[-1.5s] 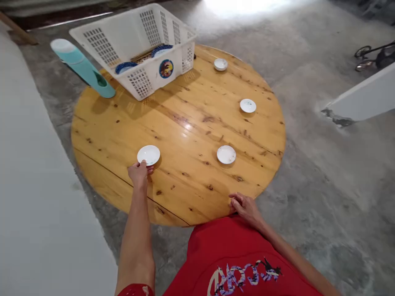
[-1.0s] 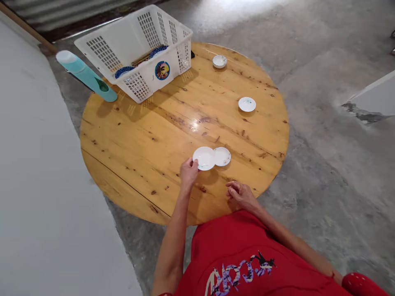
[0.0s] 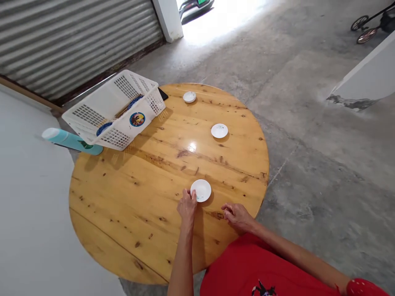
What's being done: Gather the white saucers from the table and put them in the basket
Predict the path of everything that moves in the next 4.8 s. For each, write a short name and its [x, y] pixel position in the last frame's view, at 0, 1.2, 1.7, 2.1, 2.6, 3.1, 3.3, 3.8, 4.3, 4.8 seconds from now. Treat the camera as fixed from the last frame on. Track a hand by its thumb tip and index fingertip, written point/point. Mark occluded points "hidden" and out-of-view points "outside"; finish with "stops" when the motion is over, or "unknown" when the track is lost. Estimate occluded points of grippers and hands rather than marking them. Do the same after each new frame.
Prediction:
small white saucer: hidden [235, 208] [245, 207] [288, 164] [283, 135] [221, 128] [217, 129] [217, 131] [217, 127] [220, 107]
small white saucer: [219, 131] [219, 131] [219, 131] [219, 131] [219, 131] [219, 131] [219, 131] [218, 132] [218, 128] [221, 108]
right hand: [226, 213]/[221, 211] [246, 206]/[241, 203] [255, 204]/[249, 199] [299, 161]/[288, 160] [308, 132]/[295, 140] [282, 115]/[277, 122] [272, 110]/[268, 116] [263, 103]/[260, 110] [255, 83]/[252, 90] [252, 74]/[249, 82]

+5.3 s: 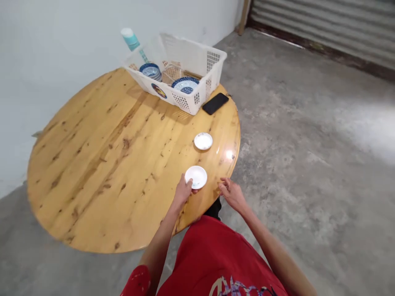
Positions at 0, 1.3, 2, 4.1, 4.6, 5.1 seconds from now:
small white saucer: [196, 177] [202, 136] [202, 137] [232, 138] [240, 141] [264, 105]
left hand: [194, 178]/[191, 175] [194, 137]/[191, 135] [195, 138]/[195, 140] unknown
right hand: [221, 184]/[218, 180] [209, 132]/[207, 135] [209, 133]/[207, 132] [240, 132]/[233, 132] [249, 135]/[241, 136] [270, 97]/[265, 105]

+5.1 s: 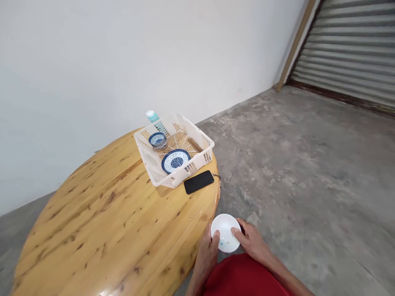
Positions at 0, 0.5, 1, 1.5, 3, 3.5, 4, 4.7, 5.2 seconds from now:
small white saucer: [226, 233] [239, 179] [195, 138] [173, 128] [173, 133] [173, 133] [170, 123] [185, 127] [170, 128]
left hand: [216, 230]/[219, 225] [231, 183]/[230, 184] [191, 144]/[194, 147] [174, 133]/[176, 134] unknown
right hand: [232, 229]/[230, 231] [241, 178]/[239, 184] [199, 139]/[202, 145] [178, 130]/[178, 132] [175, 132]/[173, 131] [175, 131]/[173, 129] [175, 120]/[176, 121] [192, 123]/[192, 122] [174, 123]/[173, 123]

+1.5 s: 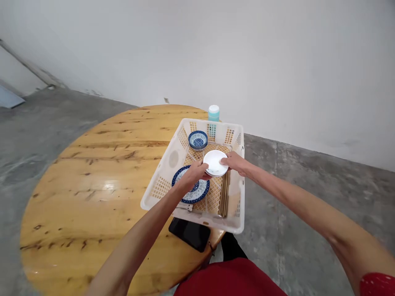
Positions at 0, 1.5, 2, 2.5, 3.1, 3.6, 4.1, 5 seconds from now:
small white saucer: [215, 162] [219, 146] [218, 147] [221, 143] [229, 179] [219, 143] [219, 147] [215, 146]
right hand: [220, 163]/[219, 165] [222, 145]/[222, 141] [223, 145]/[223, 140] [231, 143]/[230, 144] [243, 178]/[245, 178] [228, 140]/[227, 137] [226, 143]/[225, 141] [208, 175]/[210, 175]

